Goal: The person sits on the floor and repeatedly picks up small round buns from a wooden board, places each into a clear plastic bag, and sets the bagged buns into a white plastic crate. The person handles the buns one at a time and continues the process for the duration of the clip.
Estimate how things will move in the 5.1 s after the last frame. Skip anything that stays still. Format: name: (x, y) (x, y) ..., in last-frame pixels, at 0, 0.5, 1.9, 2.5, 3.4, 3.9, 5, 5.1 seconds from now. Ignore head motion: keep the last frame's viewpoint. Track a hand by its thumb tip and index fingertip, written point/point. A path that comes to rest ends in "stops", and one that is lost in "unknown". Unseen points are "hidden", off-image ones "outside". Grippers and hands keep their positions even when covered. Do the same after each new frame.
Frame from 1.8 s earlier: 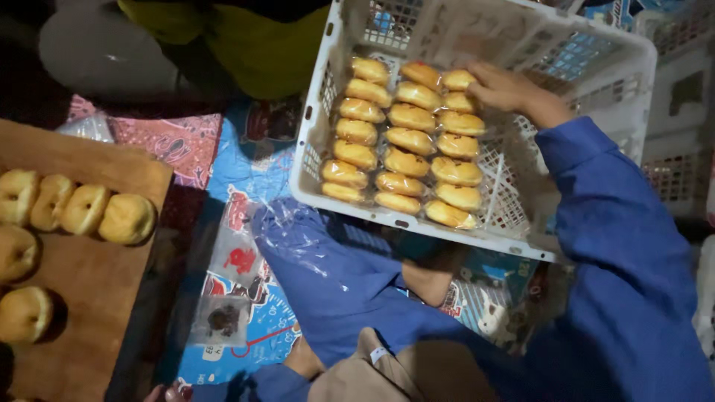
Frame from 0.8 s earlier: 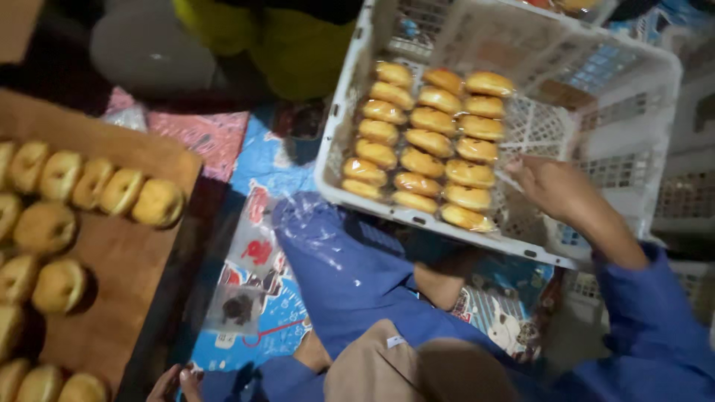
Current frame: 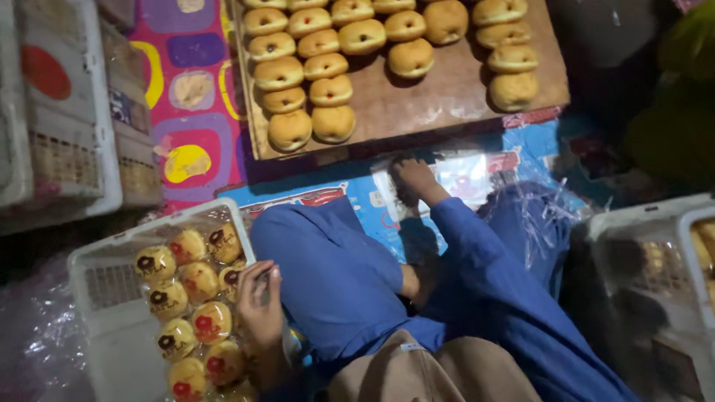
round golden bun: (289, 130) (289, 130) (354, 216) (369, 215) (459, 254) (387, 275) (357, 197) (357, 197)
clear bag with brown logo: (402, 190) (395, 190) (346, 205) (367, 213) (455, 250) (386, 272) (357, 197) (357, 197)
clear bag with brown logo: hidden hidden hidden hidden (431, 224) (431, 224) (400, 178) (402, 181)
left hand: (277, 271)/(272, 264) (395, 204)/(391, 196) (313, 212)/(324, 181) (395, 246)/(376, 179) (451, 278)/(454, 259) (364, 229)/(362, 227) (416, 184)/(417, 180) (438, 200)/(439, 188)
right hand: (399, 184)/(395, 168) (413, 202)/(409, 202) (358, 251)/(388, 169) (432, 252)/(479, 208) (461, 273)/(463, 268) (466, 220)/(466, 162) (423, 201)/(414, 196) (440, 207)/(432, 193)

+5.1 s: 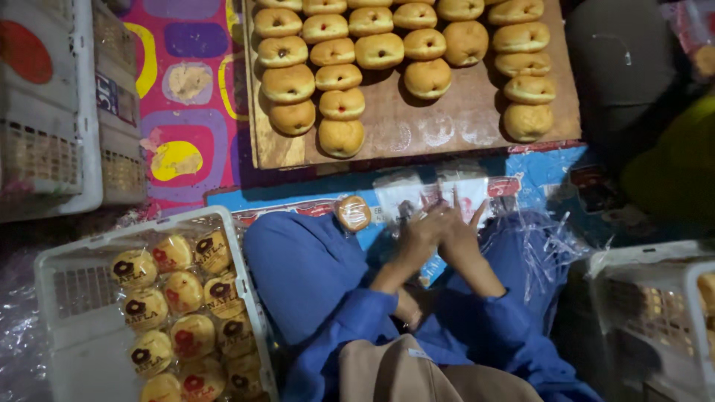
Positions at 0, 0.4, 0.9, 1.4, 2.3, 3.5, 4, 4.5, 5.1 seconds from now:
round golden bun: (379, 50) (379, 50) (400, 105) (366, 239) (484, 282) (467, 301) (431, 302) (458, 295) (411, 260)
clear bag with brown logo: (402, 203) (293, 212) (298, 211) (353, 235) (394, 320) (421, 316) (408, 321) (439, 318) (415, 281)
left hand: (437, 226)/(440, 213) (280, 205)/(283, 202) (260, 218)/(285, 197) (320, 226)/(330, 198) (362, 305)/(366, 252) (349, 306)/(384, 273) (406, 317)/(399, 220) (468, 347)/(462, 235) (393, 269)/(393, 213)
right hand: (438, 231)/(430, 216) (362, 156)/(372, 142) (393, 124)/(417, 96) (370, 275)/(404, 208) (458, 310)/(569, 254) (437, 316)/(527, 298) (416, 309)/(490, 270) (459, 310)/(538, 252) (452, 326)/(481, 278)

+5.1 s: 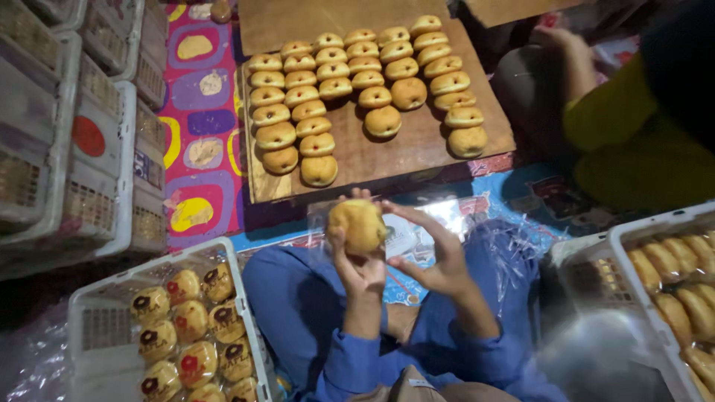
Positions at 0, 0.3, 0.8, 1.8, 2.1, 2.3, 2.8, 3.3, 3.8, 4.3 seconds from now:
round golden bun: (356, 226) (355, 219) (386, 222) (399, 277) (377, 259) (355, 257) (346, 320) (300, 292) (343, 231) (351, 228)
clear bag with brown logo: (349, 226) (344, 223) (386, 222) (399, 277) (377, 259) (355, 257) (346, 315) (300, 292) (343, 231) (351, 228)
clear bag with brown logo: hidden hidden hidden (386, 231) (386, 231) (386, 231) (386, 231) (386, 231) (380, 219) (370, 205)
left hand: (339, 228)/(343, 196) (331, 225)/(338, 197) (320, 248)/(320, 229) (381, 295)/(377, 286) (373, 287)/(366, 282) (360, 282)/(357, 275) (320, 281)/(321, 284) (286, 296)/(283, 303) (341, 235)/(340, 213) (408, 237)/(409, 231)
right hand: (384, 261)/(392, 212) (366, 244)/(372, 238) (393, 239)/(394, 234) (407, 266)/(398, 258) (382, 294)/(381, 280) (395, 272)/(390, 261) (364, 292)/(365, 285) (350, 278)/(350, 290) (380, 223)/(385, 222) (397, 236)/(386, 211)

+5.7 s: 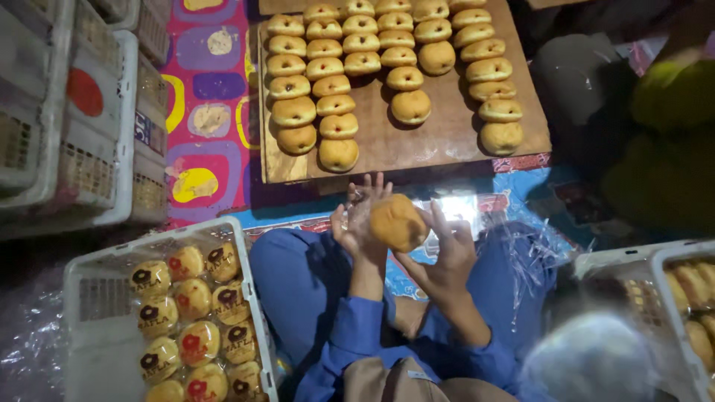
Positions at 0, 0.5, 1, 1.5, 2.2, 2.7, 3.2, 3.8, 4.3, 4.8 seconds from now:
round golden bun: (351, 229) (351, 229) (351, 229) (351, 229) (351, 229) (351, 229) (351, 236) (351, 246) (488, 344) outside
round golden bun: (368, 218) (368, 218) (368, 218) (368, 218) (368, 218) (368, 218) (364, 226) (355, 238) (499, 326) outside
round golden bun: (398, 222) (404, 233) (386, 234) (432, 285) (397, 274) (334, 259) (379, 220) (358, 231) (491, 310) outside
clear bag with brown logo: (351, 229) (351, 229) (351, 229) (351, 229) (351, 229) (351, 229) (351, 236) (351, 246) (488, 344) outside
clear bag with brown logo: (368, 218) (368, 218) (368, 218) (368, 218) (368, 218) (368, 218) (364, 226) (355, 238) (499, 326) outside
clear bag with brown logo: (363, 207) (374, 245) (407, 267) (450, 309) (428, 347) (333, 262) (375, 215) (359, 223) (539, 299) outside
left hand: (339, 206)/(351, 186) (332, 233)/(348, 214) (397, 256)/(384, 183) (407, 241)/(427, 242) (386, 288)/(385, 280) (315, 258)/(307, 269) (373, 202)/(354, 199) (370, 224)/(349, 204) (492, 363)/(499, 286) (641, 383)/(659, 295)
right hand: (398, 248)/(439, 203) (410, 265)/(446, 223) (404, 272)/(471, 207) (450, 268)/(441, 207) (486, 231)/(487, 209) (357, 253)/(354, 259) (383, 214)/(381, 218) (366, 231)/(362, 229) (465, 355)/(508, 310) outside

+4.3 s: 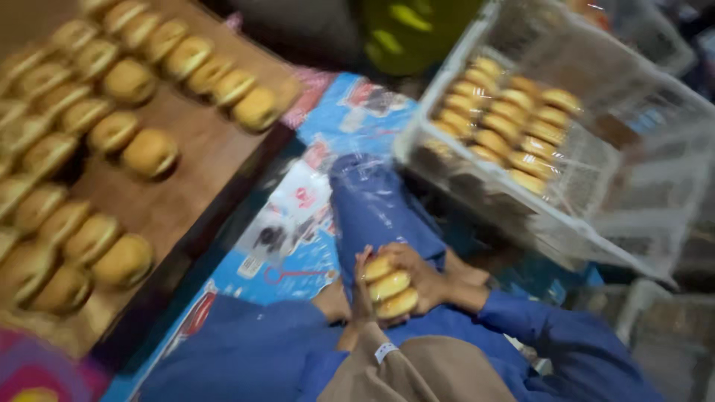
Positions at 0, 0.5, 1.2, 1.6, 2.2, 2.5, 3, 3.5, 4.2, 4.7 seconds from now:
round golden bun: (397, 304) (612, 179) hidden hidden hidden hidden hidden hidden hidden hidden
round golden bun: (389, 286) (637, 152) hidden hidden hidden hidden hidden hidden hidden hidden
round golden bun: (380, 267) (653, 143) hidden hidden hidden hidden hidden hidden hidden hidden
round golden bun: (123, 260) (123, 260) (123, 260) (123, 260) (123, 260) (123, 260) (138, 283) (170, 376) outside (316, 350)
clear bag with brown logo: (397, 304) (612, 179) hidden hidden hidden hidden hidden hidden hidden hidden
clear bag with brown logo: (389, 286) (637, 152) hidden hidden hidden hidden hidden hidden hidden hidden
clear bag with brown logo: (380, 267) (653, 143) hidden hidden hidden hidden hidden hidden hidden hidden
clear bag with red logo: (303, 195) (303, 195) (303, 195) (310, 200) (291, 211) (283, 251) outside (150, 399) outside (311, 363)
left hand: (414, 306)/(366, 247) (491, 237)/(450, 160) (180, 362)/(160, 352) (221, 373)/(199, 365) (287, 238)/(260, 235) (294, 268)/(270, 256) outside outside/(104, 395) outside/(120, 382) (288, 331)/(276, 336)
right hand: (396, 317)/(387, 259) (592, 186)/(622, 148) unknown

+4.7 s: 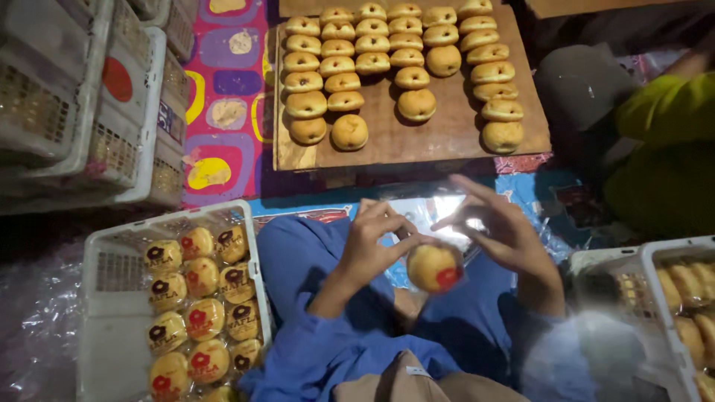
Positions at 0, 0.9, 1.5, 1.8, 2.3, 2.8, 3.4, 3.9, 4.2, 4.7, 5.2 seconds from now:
round golden bun: (435, 267) (346, 222) (345, 212) (353, 213) (366, 215) stops
round golden bun: (349, 132) (349, 132) (349, 132) (349, 132) (349, 132) (349, 132) (367, 156) (364, 190) (408, 200) (443, 183) (351, 218)
clear bag with red logo: (435, 265) (347, 221) (345, 210) (353, 212) (366, 215) stops
clear bag with red logo: (453, 212) (453, 212) (446, 214) (451, 212) (455, 215) (450, 208) (300, 191) (354, 178) (408, 195) (448, 173) (355, 203)
left hand: (422, 243)/(411, 238) (334, 188)/(328, 194) (331, 216)/(326, 221) (385, 212)/(376, 192) (425, 244)/(421, 229) (451, 230)/(440, 200) (270, 197)/(288, 183) (347, 192)/(346, 160) (380, 195)/(375, 179) (432, 211)/(431, 201) (345, 228)/(339, 223)
right hand: (448, 241)/(441, 205) (367, 207)/(366, 196) (438, 200)/(443, 191) (450, 207)/(452, 195) (454, 203)/(456, 202) (445, 226)/(463, 194) (349, 165)/(385, 134) (384, 215)/(412, 161) (420, 221)/(417, 181) (442, 216)/(446, 203) (521, 207)/(523, 203)

